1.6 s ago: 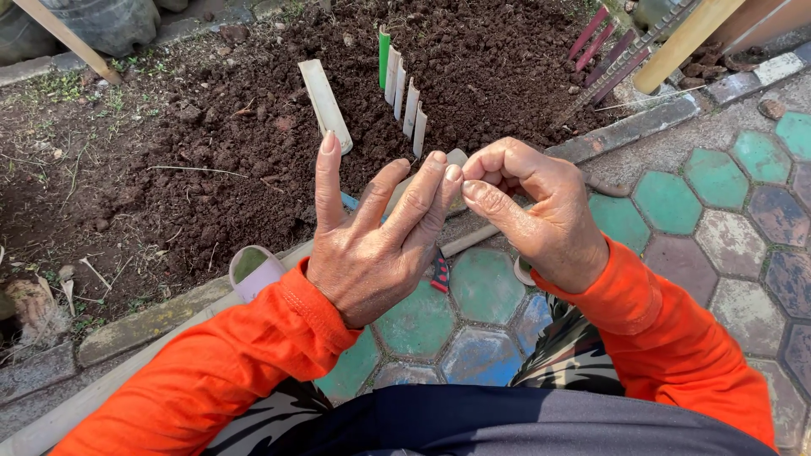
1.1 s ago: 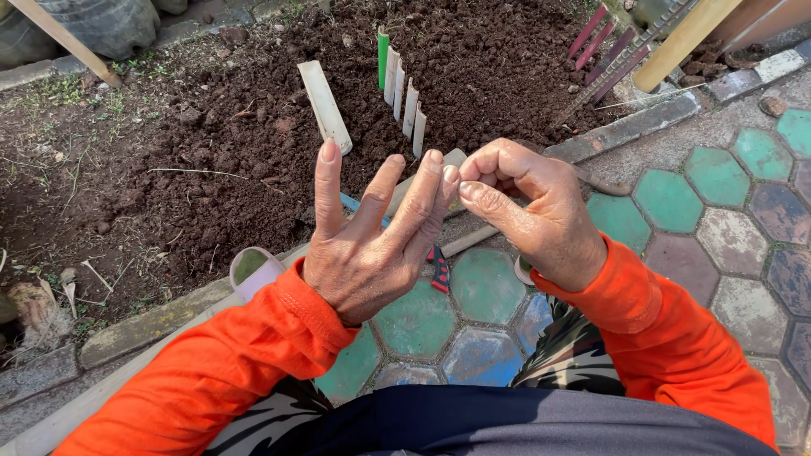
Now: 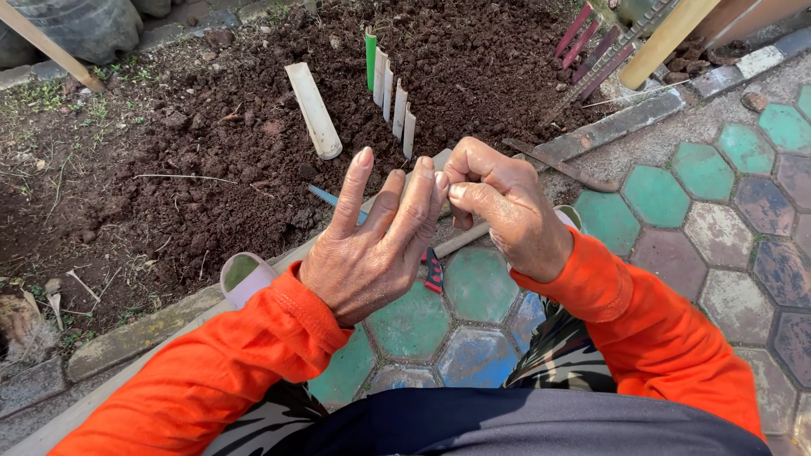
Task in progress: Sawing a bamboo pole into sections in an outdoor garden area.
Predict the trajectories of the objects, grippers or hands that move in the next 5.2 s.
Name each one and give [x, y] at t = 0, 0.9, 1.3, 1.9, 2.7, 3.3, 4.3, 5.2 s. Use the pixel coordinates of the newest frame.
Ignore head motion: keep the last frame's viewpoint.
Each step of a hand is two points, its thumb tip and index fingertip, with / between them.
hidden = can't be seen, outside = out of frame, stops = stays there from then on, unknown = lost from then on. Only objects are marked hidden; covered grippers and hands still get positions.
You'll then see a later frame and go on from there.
hand saw with red handle: [432, 269] [432, 269] [432, 269] [432, 269] [391, 223] [386, 240] [380, 236] [382, 234]
long bamboo pole: [190, 327] [190, 327] [190, 327] [190, 327] [190, 327] [298, 234] [251, 221] [261, 222]
left hand: [413, 230]/[432, 174] [406, 227]/[437, 165] [405, 226]/[424, 169] [419, 256]/[425, 174] [284, 236]/[282, 224] [330, 271]/[310, 250] [308, 254]/[277, 247] [309, 261]/[283, 250]
right hand: [458, 187]/[454, 197] [456, 183]/[449, 181] [445, 192]/[442, 193] [448, 180]/[447, 187] [440, 259]/[437, 233] [418, 283]/[422, 263] [412, 277]/[419, 267] [418, 283]/[420, 277]

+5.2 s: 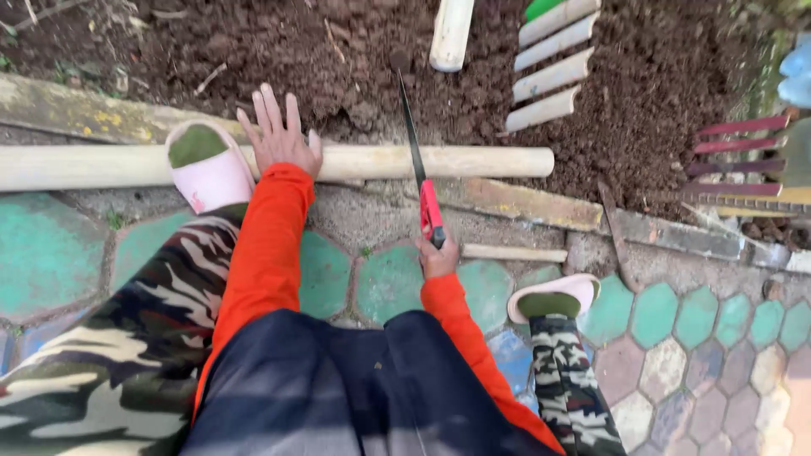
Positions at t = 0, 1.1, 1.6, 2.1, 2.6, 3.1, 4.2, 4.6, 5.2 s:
hand saw with red handle: [421, 175] [426, 213] [422, 191] [419, 155] [418, 146] [418, 166] [428, 220] [429, 236] [426, 220]
right hand: [419, 257]/[426, 253] [423, 281]/[431, 270] [420, 262]/[426, 255] [415, 225]/[423, 216] [416, 219]/[424, 212] [414, 228]/[421, 220] [419, 284]/[427, 270] [422, 301]/[429, 293] [423, 289]/[429, 284]

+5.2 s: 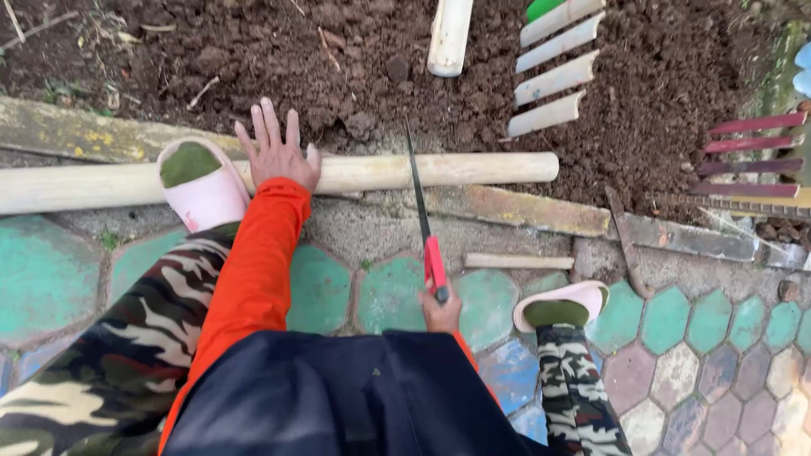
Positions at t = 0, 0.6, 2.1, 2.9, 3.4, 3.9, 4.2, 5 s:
hand saw with red handle: [424, 225] [426, 183] [425, 198] [424, 214] [420, 186] [419, 156] [447, 203] [454, 192]
right hand: [422, 295]/[428, 290] [421, 253]/[429, 245] [417, 268]/[426, 260] [419, 283]/[426, 270] [415, 252]/[423, 244] [412, 226]/[421, 221] [447, 269]/[453, 265] [468, 246]/[472, 239]

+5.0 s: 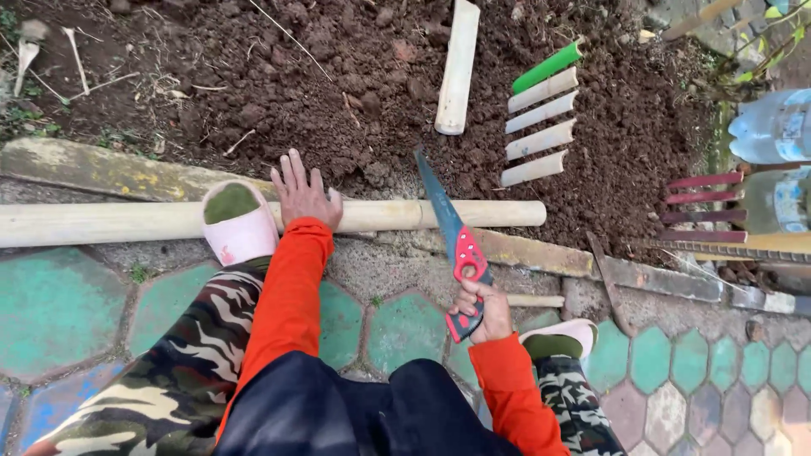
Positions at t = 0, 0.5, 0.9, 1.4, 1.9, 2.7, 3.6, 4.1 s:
hand saw with red handle: [455, 234] [451, 192] [434, 245] [418, 200] [416, 207] [417, 211] [421, 222] [426, 266]
right hand: [469, 282]/[472, 276] [452, 265]/[460, 256] [431, 304]/[436, 300] [412, 263]/[420, 260] [410, 268]/[417, 263] [411, 272]/[417, 265] [415, 283]/[422, 277] [421, 329]/[428, 318]

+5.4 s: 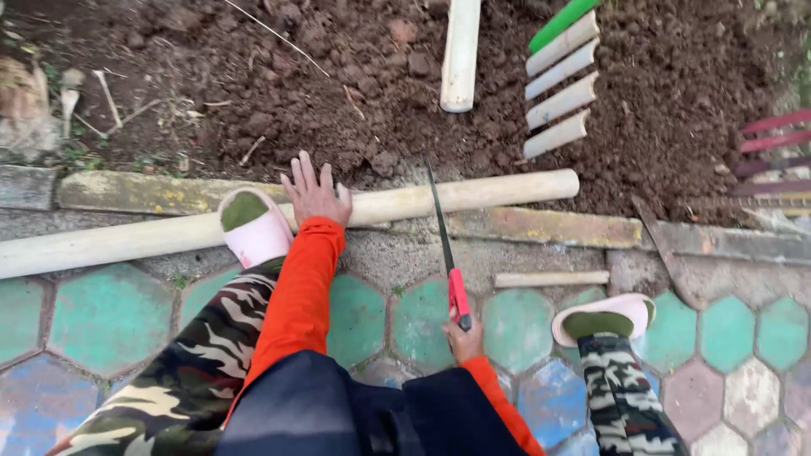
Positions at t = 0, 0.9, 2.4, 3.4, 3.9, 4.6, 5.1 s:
hand saw with red handle: [449, 258] [447, 235] [460, 251] [448, 212] [444, 216] [457, 247] [449, 224]
long bamboo pole: [365, 208] [382, 193] [380, 197] [379, 196] [379, 204] stops
left hand: [343, 187]/[325, 165] [368, 216]/[362, 181] [356, 210]/[359, 190] [353, 205]/[356, 196] [357, 208]/[360, 197] stops
right hand: [445, 314]/[452, 304] [454, 308]/[461, 302] [463, 327]/[470, 322] [452, 283]/[456, 278] [446, 284]/[451, 280] [460, 320]/[464, 313] [455, 294]/[461, 290]

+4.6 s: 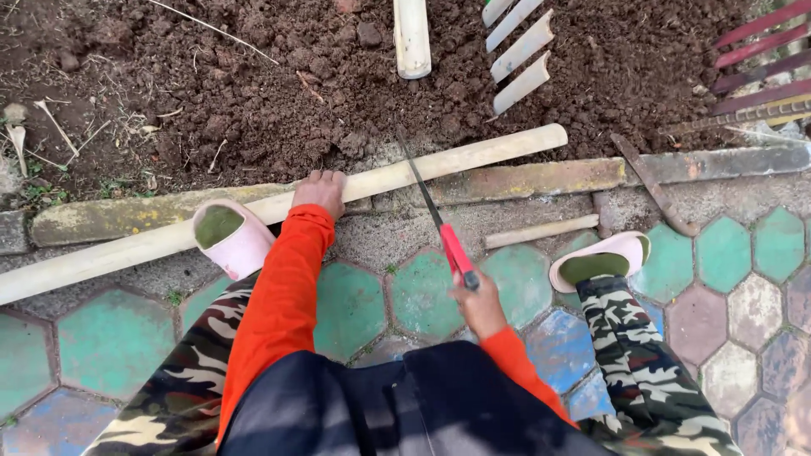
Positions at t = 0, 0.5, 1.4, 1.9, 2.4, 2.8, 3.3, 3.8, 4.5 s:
hand saw with red handle: [437, 217] [426, 194] [414, 187] [421, 175] [423, 184] [423, 178] [432, 204] [430, 194] [433, 207]
right hand: [452, 289]/[454, 282] [443, 265]/[448, 260] [438, 247]/[440, 242] [433, 240]/[436, 236] [438, 252]/[442, 249] [440, 252]/[444, 248] [443, 274]/[450, 268] [444, 266]/[450, 260] [440, 267]/[446, 267]

